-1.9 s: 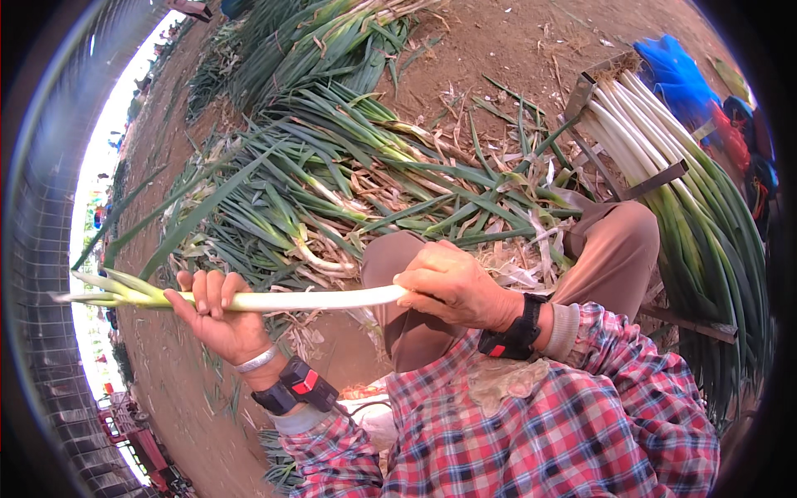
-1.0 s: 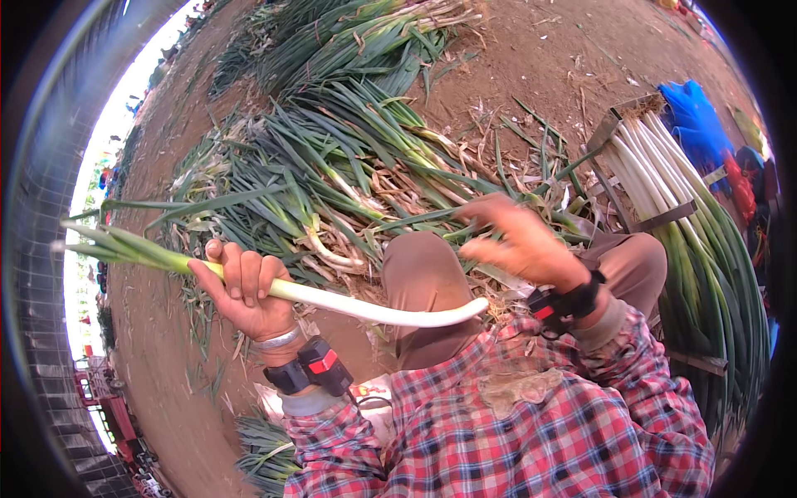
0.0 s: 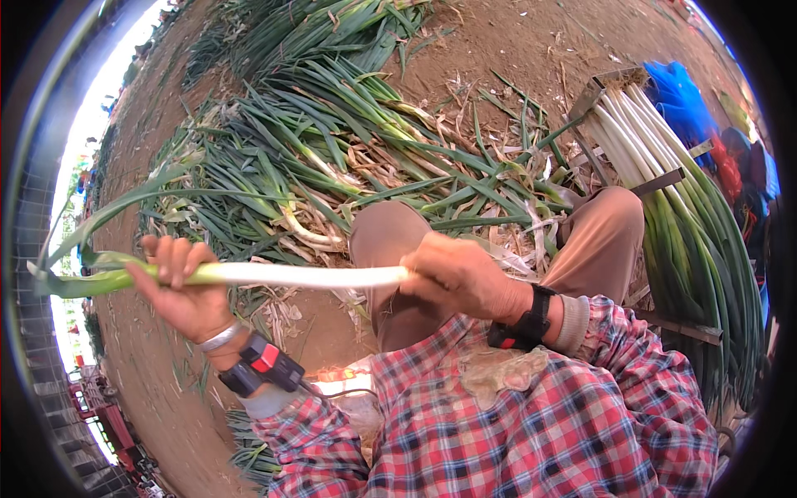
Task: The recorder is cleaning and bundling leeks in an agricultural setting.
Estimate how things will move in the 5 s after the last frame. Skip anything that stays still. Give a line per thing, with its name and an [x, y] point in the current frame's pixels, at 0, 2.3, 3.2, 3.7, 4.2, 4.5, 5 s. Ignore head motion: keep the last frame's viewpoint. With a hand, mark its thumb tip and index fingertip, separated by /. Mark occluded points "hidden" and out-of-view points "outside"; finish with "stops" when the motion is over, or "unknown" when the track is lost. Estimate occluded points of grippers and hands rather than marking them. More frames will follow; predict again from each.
slender leek with a curved white stalk: [218, 273] [268, 436] hidden hidden hidden hidden hidden
thin leek with a pale green stalk: hidden hidden hidden [359, 179] [361, 155] [305, 178] [314, 177]
left hand: [128, 269]/[144, 255] [264, 342]/[262, 334] [371, 173]/[363, 168] [377, 164]/[372, 175] [370, 155]/[382, 157] [273, 172]/[285, 161] [239, 173]/[256, 127]
right hand: [410, 298]/[411, 280] [605, 262]/[604, 250] [433, 181]/[438, 183] [419, 173]/[424, 177] [422, 188]/[429, 187] [475, 240]/[479, 232] [484, 264]/[478, 249]

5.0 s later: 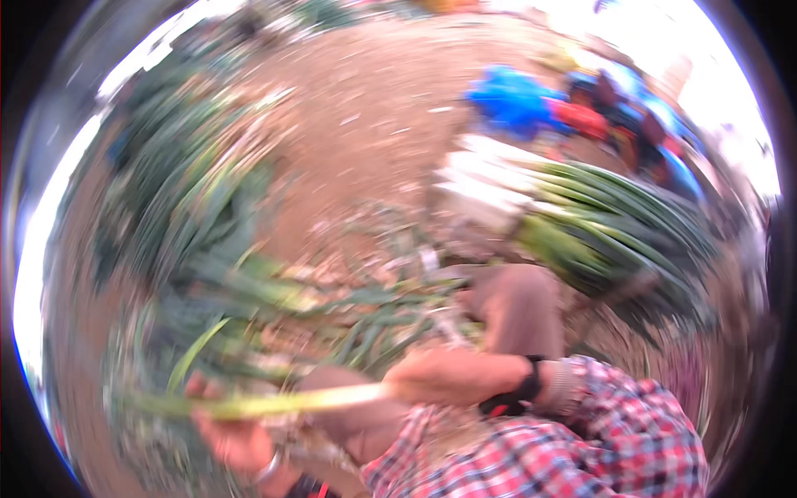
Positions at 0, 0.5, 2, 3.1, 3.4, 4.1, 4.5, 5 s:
thin leek with a pale green stalk: [255, 406] [584, 288] hidden hidden hidden hidden hidden hidden
thick leek with broad green leaves: hidden hidden [257, 367] [276, 325] [282, 332] [173, 352] [218, 346] [258, 355]
left hand: [204, 421]/[194, 380] [637, 147]/outside [279, 369]/[273, 365] [273, 348]/[288, 346] [255, 331]/[261, 325] [111, 352]/[124, 327] [173, 369]/[178, 320] [218, 321]/[231, 305]
right hand: [408, 400]/[399, 390] [557, 389]/[550, 382] [346, 303]/[351, 303] [353, 357]/[341, 336] [391, 384]/[367, 355] [460, 373]/[457, 366] [362, 427]/[344, 418] [366, 417]/[343, 388]

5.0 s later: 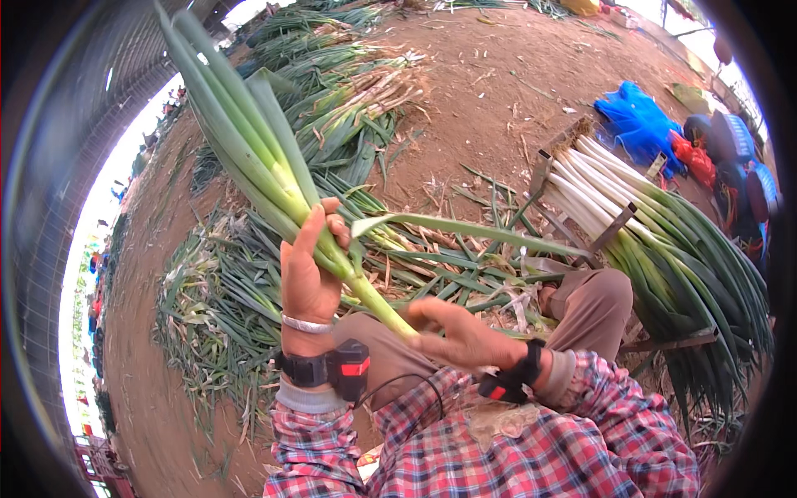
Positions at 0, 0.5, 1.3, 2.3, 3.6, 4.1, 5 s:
thick leek with broad green leaves: [336, 261] [358, 263] [325, 271] [304, 297] [231, 329] [240, 323] outside
left hand: [317, 208]/[332, 202] [358, 218]/[368, 211] [269, 225]/[272, 218] [249, 264]/[271, 254] [183, 294]/[193, 295] [176, 320]/[195, 308] outside
right hand: [410, 344]/[401, 313] [381, 305]/[388, 293] [467, 319]/[474, 308] [438, 340]/[443, 331] [470, 404]/[478, 400] [434, 343]/[415, 303] [420, 308]/[415, 307]

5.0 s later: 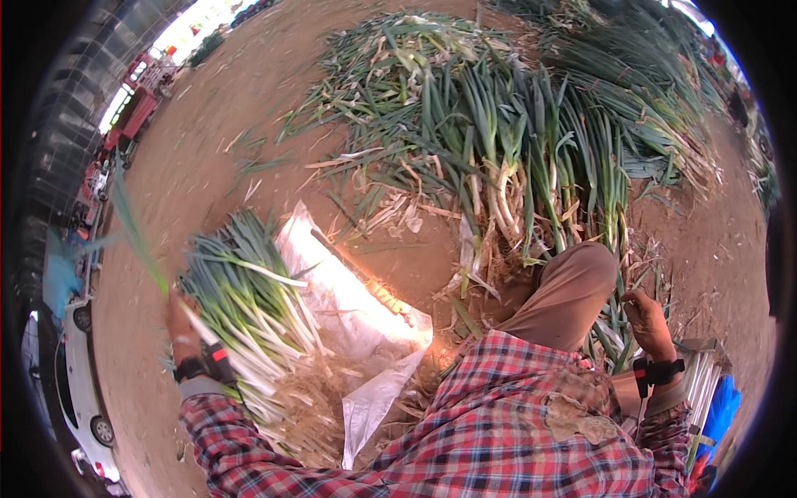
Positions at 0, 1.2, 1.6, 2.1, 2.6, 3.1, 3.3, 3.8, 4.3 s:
large leek with a brownish stalk: hidden [639, 187] [621, 205] [650, 204] [636, 218] [644, 228] stops
leek with a dirty white stalk: hidden [620, 210] [620, 210] [620, 210] [620, 210] [624, 214] [637, 222] stops
long leek with forked green leaves: hidden hidden hidden hidden [616, 226] [616, 226] [616, 226] [608, 225] [642, 220]
slim leek with a bent stalk: hidden [606, 222] [606, 222] [606, 222] [606, 222] [606, 222] [606, 222] [602, 223] [630, 210]
left hand: [176, 292]/[176, 288] [653, 253]/[653, 260] [656, 250]/[655, 256] [658, 249]/[656, 255] [658, 240]/[654, 249] [658, 241]/[655, 249] [659, 244]/[655, 252] [659, 248]/[658, 256] [623, 249]/[619, 253]
right hand: [628, 302]/[626, 296] [571, 290]/[571, 292] [582, 278]/[591, 284] [629, 261]/[626, 272] [622, 272]/[626, 276] [602, 264]/[603, 270] [633, 277]/[638, 279] [596, 259]/[592, 269] [626, 255]/[626, 255]

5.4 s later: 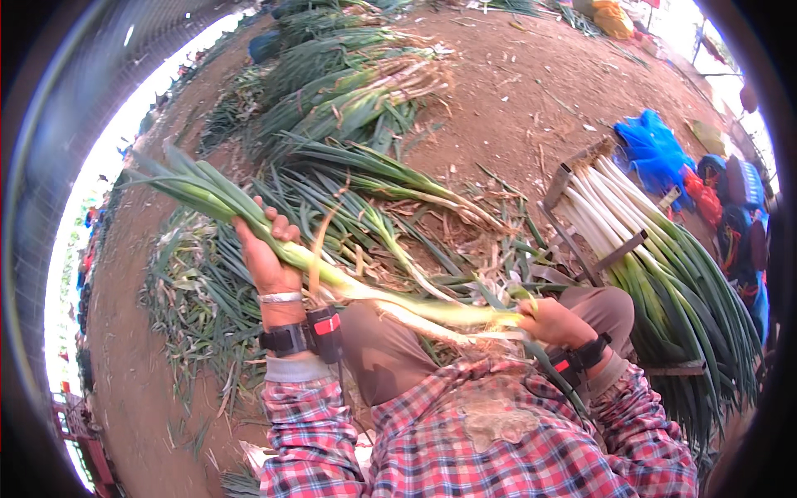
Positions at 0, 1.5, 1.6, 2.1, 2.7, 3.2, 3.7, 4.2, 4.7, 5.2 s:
long leek with forked green leaves: [311, 264] [304, 256] [310, 256] [350, 242] [355, 249] [275, 243] [322, 240] [328, 240] [278, 244] [294, 238]
left hand: [238, 216]/[262, 199] [281, 254]/[305, 227] [294, 260]/[321, 235] [390, 264]/[398, 259] [334, 214]/[362, 218] [208, 211]/[245, 190] [306, 205]/[305, 202] [307, 208]/[302, 207] [209, 210]/[239, 176] [273, 202]/[267, 197]
right hand: [518, 321]/[522, 321] [382, 328]/[383, 313] [384, 325]/[384, 311] [413, 327]/[408, 305] [400, 263]/[381, 279] [472, 303]/[472, 292] [359, 277]/[363, 259] [362, 268]/[364, 254] [411, 329]/[392, 304] [395, 323]/[397, 305]

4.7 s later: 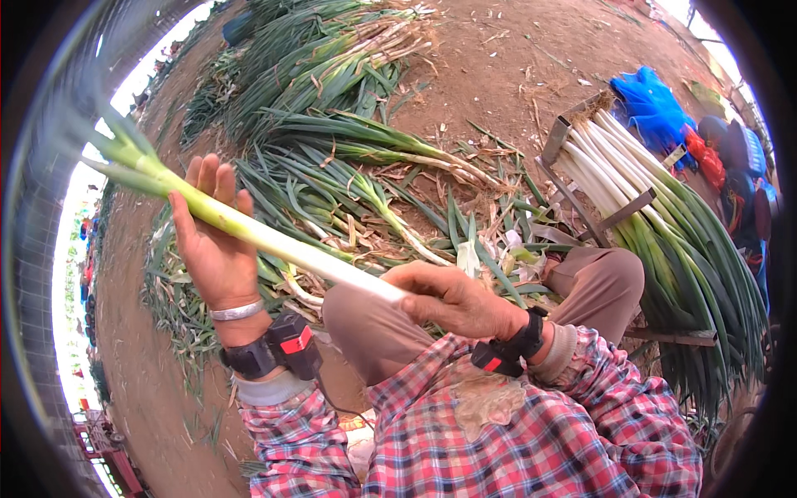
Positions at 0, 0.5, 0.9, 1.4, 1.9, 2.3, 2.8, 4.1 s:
long leek with forked green leaves: [249, 229] [265, 220] [264, 226] [210, 266] [212, 296] [194, 292] [215, 259] [238, 299]
left hand: [172, 204]/[199, 161] [235, 184]/[231, 179] [229, 189]/[225, 187] [144, 261]/[159, 230] [140, 264]/[156, 262] [121, 289]/[134, 285] [165, 254]/[172, 231] [220, 300]/[205, 273]
right hand: [405, 309]/[382, 282] [386, 305]/[387, 284] [389, 293]/[393, 284] [518, 233]/[515, 233] [446, 358]/[448, 352] [539, 306]/[538, 293] [466, 294]/[467, 287] [373, 295]/[387, 292]

